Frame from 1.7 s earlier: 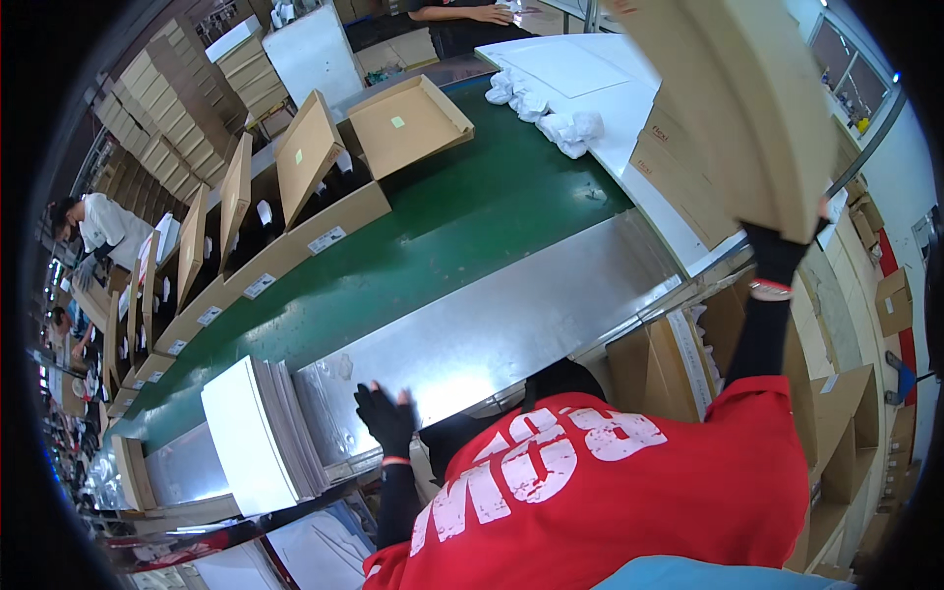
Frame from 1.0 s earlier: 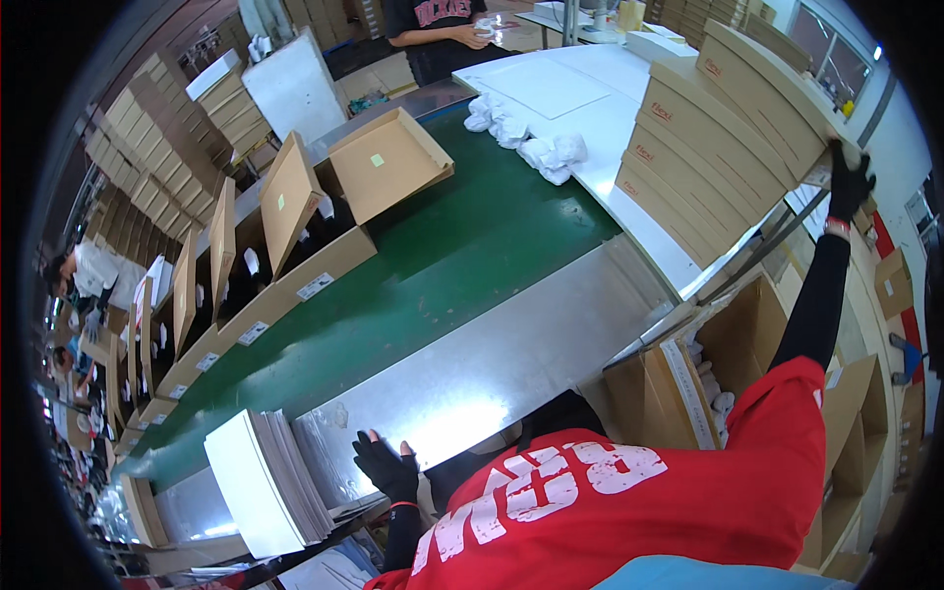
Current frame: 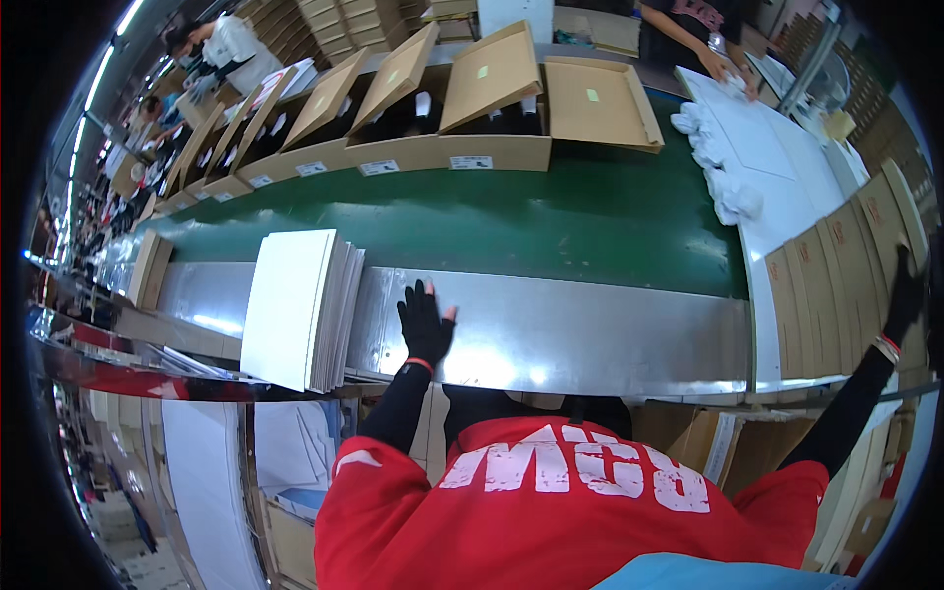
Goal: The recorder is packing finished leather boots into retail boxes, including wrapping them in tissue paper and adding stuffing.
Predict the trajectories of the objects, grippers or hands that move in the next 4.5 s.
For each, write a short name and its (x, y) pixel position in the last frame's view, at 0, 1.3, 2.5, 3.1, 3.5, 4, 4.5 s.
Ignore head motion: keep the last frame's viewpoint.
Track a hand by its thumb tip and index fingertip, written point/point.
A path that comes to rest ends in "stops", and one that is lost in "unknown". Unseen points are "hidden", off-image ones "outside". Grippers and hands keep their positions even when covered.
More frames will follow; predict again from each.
brown shoe box with hinged lid: (509, 130) (572, 226) (605, 290) (584, 295) stops
black leather ankle boot: hidden (543, 223) (509, 248) (367, 303) (380, 305) stops
black leather ankle boot: hidden (597, 223) (532, 283) (414, 316) (434, 313) stops
translucent white tissue paper sheet: hidden hidden hidden hidden hidden (208, 505) (180, 452)
left hand: (455, 311)/(427, 284) (454, 288)/(430, 266) (478, 268)/(463, 234) (424, 329)/(396, 294) (196, 434)/(203, 433) (188, 436)/(191, 432) (184, 457)/(174, 447)

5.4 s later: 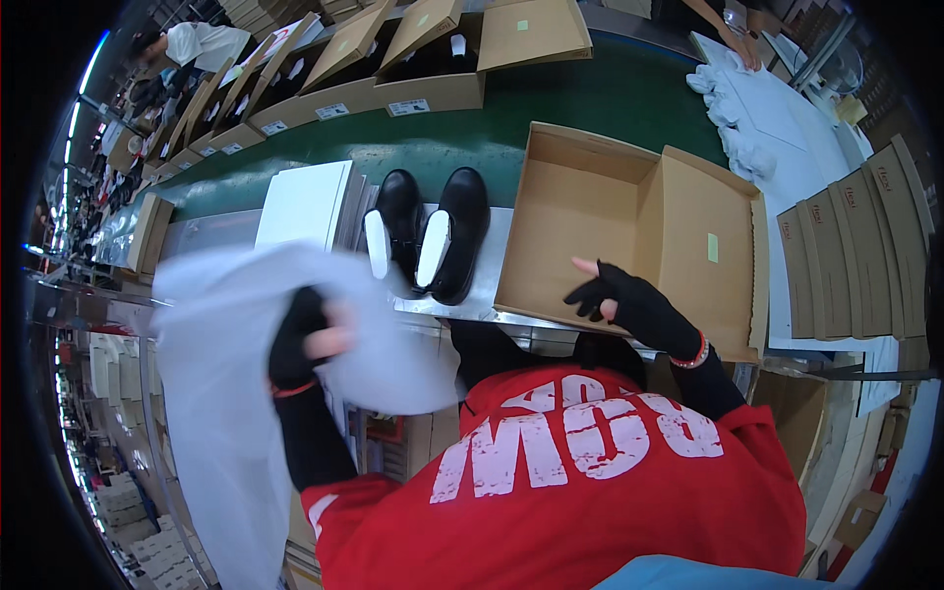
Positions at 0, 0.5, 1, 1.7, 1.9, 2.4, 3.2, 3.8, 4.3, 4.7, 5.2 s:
black leather ankle boot: (395, 229) (395, 229) (395, 229) (395, 229) (395, 229) (395, 229) (395, 229) (325, 258) (533, 255) (625, 239) (605, 226)
translucent white tissue paper sheet: (258, 354) (430, 271) (542, 240) (587, 236) (585, 218) (570, 235) (600, 257) (600, 243) (668, 218) (622, 236) (640, 255)
left hand: (338, 341)/(351, 324) (546, 305)/(557, 266) (359, 209)/(337, 164) (397, 122)/(380, 99) (492, 204)/(476, 140) (531, 267)/(508, 219) (521, 289)/(505, 238) (285, 253)/(288, 264) (458, 200)/(478, 211) (571, 296)/(562, 248) (574, 291)/(577, 245)
right hand: (600, 312)/(577, 263) (719, 227)/(729, 204) (819, 248)/(816, 240) (735, 328)/(744, 280) (752, 257)/(763, 222) (709, 157)/(722, 151) (602, 291)/(593, 217) (609, 294)/(608, 236) (567, 281)/(538, 240) (650, 223)/(632, 237) (628, 213)/(612, 212)

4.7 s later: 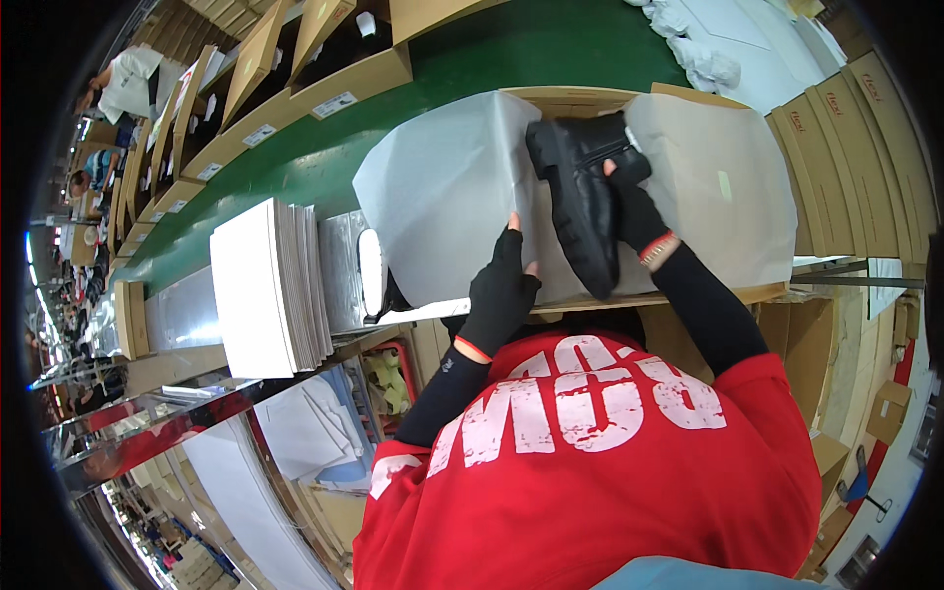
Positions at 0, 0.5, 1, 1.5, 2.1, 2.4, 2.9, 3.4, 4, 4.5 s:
brown shoe box with hinged lid: (612, 199) (612, 199) (612, 199) (612, 199) (612, 199) (612, 199) (612, 199) (612, 199) (593, 199) (579, 200)
black leather ankle boot: (581, 189) (556, 178) (552, 177) (572, 161) hidden hidden hidden hidden hidden hidden
translucent white tissue paper sheet: (568, 199) (593, 216) (610, 216) (619, 214) (602, 200) (626, 181) (625, 192) (618, 189) (608, 189) (608, 189)
left hand: (531, 271)/(510, 222) (534, 264)/(524, 215) (468, 212)/(435, 151) (592, 229)/(601, 169) (536, 258)/(529, 196) (590, 311)/(578, 221) (568, 312)/(569, 277) (577, 296)/(570, 286) (242, 292)/(216, 309) (230, 309)/(208, 324)
right hand: (606, 164)/(591, 180) (581, 156)/(563, 157) (566, 175)/(568, 174) (582, 155)/(592, 108) (546, 197)/(569, 122) (666, 140)/(679, 79) (624, 255)/(604, 166) (587, 226)/(592, 158) (556, 303)/(542, 291) (532, 309)/(519, 298)

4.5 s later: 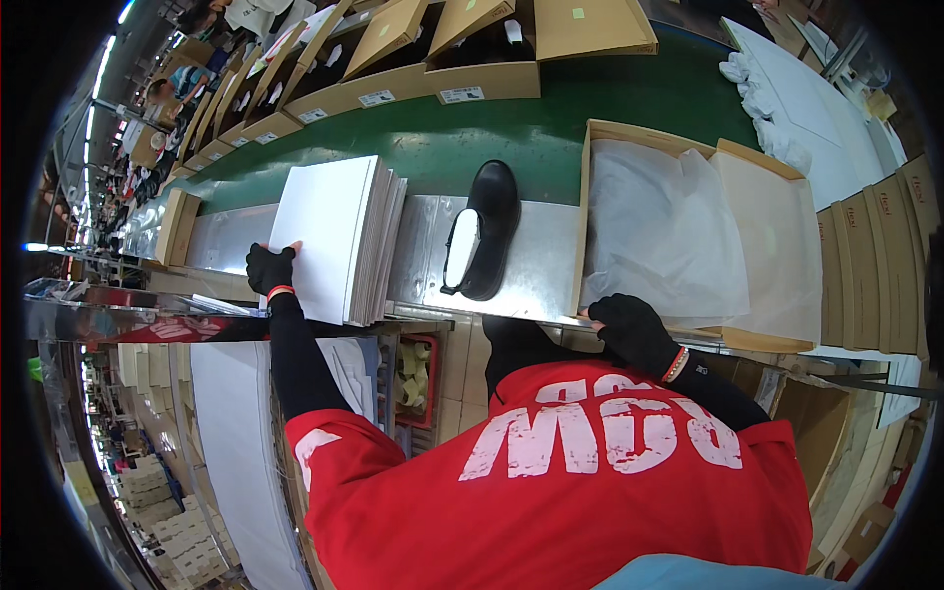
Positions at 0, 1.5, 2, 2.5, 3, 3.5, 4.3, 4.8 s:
black leather ankle boot: (482, 232) (482, 232) (482, 232) (482, 232) (490, 229) (471, 234) (682, 258) hidden
translucent white tissue paper sheet: (686, 236) (686, 236) (686, 236) (686, 236) (686, 236) (719, 246) (755, 248) (655, 215)
white cardboard sheet: (320, 236) (465, 124) (641, 229) (659, 234) (655, 237) (655, 237) (655, 237) hidden
left hand: (295, 244)/(265, 251) (367, 160)/(377, 153) (595, 224)/(592, 199) (634, 243)/(617, 190) (524, 235)/(514, 174) (459, 217)/(455, 187) (658, 257)/(665, 214) (616, 329)/(626, 278)
right hand: (598, 328)/(589, 315) (687, 285)/(693, 257) (741, 309)/(747, 288) (759, 279)/(768, 255) (787, 291)/(811, 284) (774, 291)/(788, 293) (762, 243)/(780, 226) (665, 293)/(678, 259)

